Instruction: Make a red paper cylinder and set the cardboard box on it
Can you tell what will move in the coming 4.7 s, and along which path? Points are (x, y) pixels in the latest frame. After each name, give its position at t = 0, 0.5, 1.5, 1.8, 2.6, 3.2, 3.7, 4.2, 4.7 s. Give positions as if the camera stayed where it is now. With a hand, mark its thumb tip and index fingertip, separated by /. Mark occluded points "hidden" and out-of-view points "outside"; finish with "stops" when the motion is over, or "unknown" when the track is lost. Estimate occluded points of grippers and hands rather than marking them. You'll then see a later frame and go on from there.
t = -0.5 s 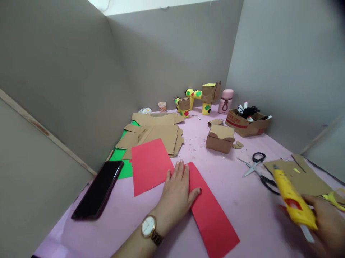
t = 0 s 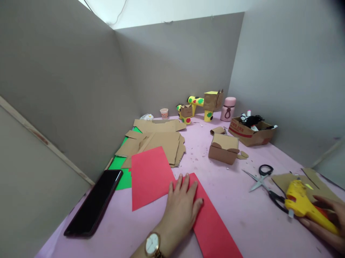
red paper strip: (211, 223) (212, 220) (217, 209) (218, 208) (208, 212) (211, 227) (218, 231) stops
left hand: (199, 198)/(194, 181) (196, 190)/(197, 189) (201, 187)/(198, 184) (200, 191)/(199, 183) (191, 173)/(195, 174) (193, 173)/(192, 173) (206, 198)/(210, 198) (224, 235)/(223, 206) outside/(236, 228)

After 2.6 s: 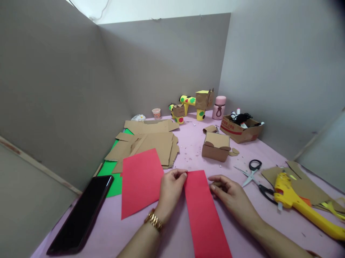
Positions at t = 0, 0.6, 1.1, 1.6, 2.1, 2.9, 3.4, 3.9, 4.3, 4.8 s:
red paper strip: (204, 214) (207, 228) (212, 231) stops
left hand: (186, 175)/(190, 175) (188, 174)/(187, 174) (202, 198)/(206, 198) (220, 235)/(218, 205) outside/(231, 226) unknown
right hand: (211, 184)/(206, 182) (198, 183)/(190, 181) (194, 178)/(192, 176) (195, 178)/(193, 176) (195, 178)/(192, 175) stops

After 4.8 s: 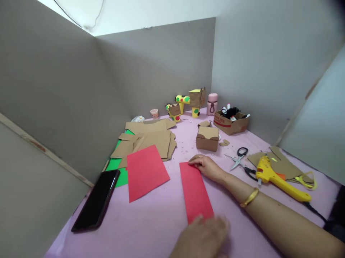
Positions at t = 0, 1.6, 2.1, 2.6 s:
left hand: (226, 255)/(224, 215) (208, 206)/(203, 181) outside/(229, 231) (192, 238)/(200, 214)
right hand: (188, 166)/(186, 164) (194, 172)/(190, 161) (194, 172)/(190, 162) (213, 164)/(208, 149)

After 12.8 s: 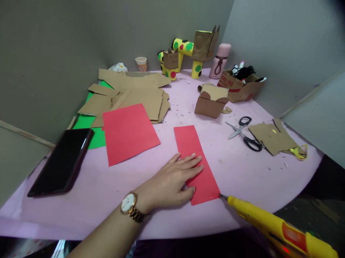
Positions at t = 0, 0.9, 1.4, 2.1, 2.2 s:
red paper strip: (196, 162) (196, 162) (195, 164) (212, 170) (223, 176)
yellow hot glue gun: hidden (287, 156) (303, 157) stops
left hand: (192, 189)/(206, 166) (192, 191)/(204, 163) (171, 152)/(166, 141) (211, 172)/(214, 171) (222, 181)/(222, 176)

